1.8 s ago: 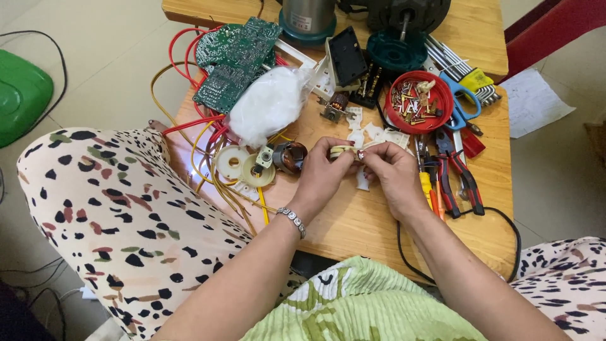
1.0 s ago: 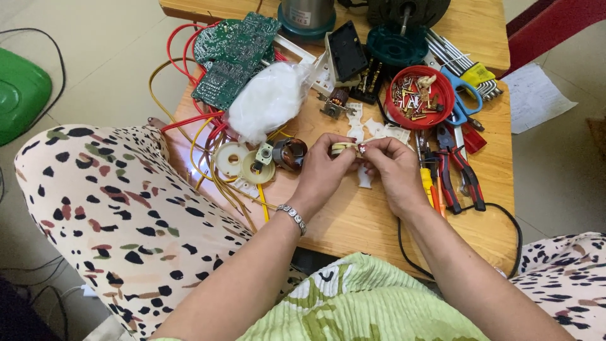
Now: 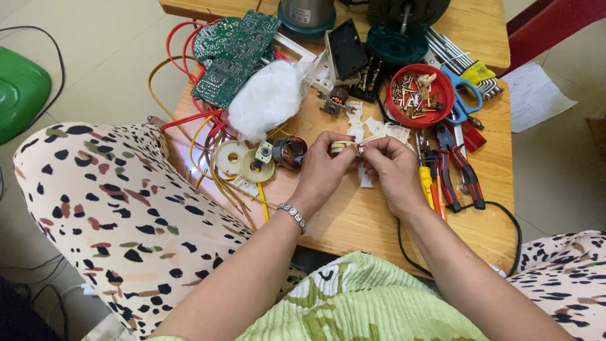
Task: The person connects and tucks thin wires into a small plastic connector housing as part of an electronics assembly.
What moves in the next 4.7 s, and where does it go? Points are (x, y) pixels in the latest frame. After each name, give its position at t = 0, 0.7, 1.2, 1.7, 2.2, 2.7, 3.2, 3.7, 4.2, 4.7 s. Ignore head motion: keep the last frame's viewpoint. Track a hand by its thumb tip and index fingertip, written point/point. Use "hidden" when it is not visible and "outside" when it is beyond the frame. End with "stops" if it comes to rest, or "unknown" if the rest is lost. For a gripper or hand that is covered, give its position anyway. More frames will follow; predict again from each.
right hand: (361, 150)/(364, 151) (366, 149)/(366, 148) (364, 150)/(364, 149) (361, 149)/(363, 149) (370, 141)/(371, 142) (371, 139)/(370, 138) (366, 145)/(364, 141) (369, 144)/(366, 138) stops

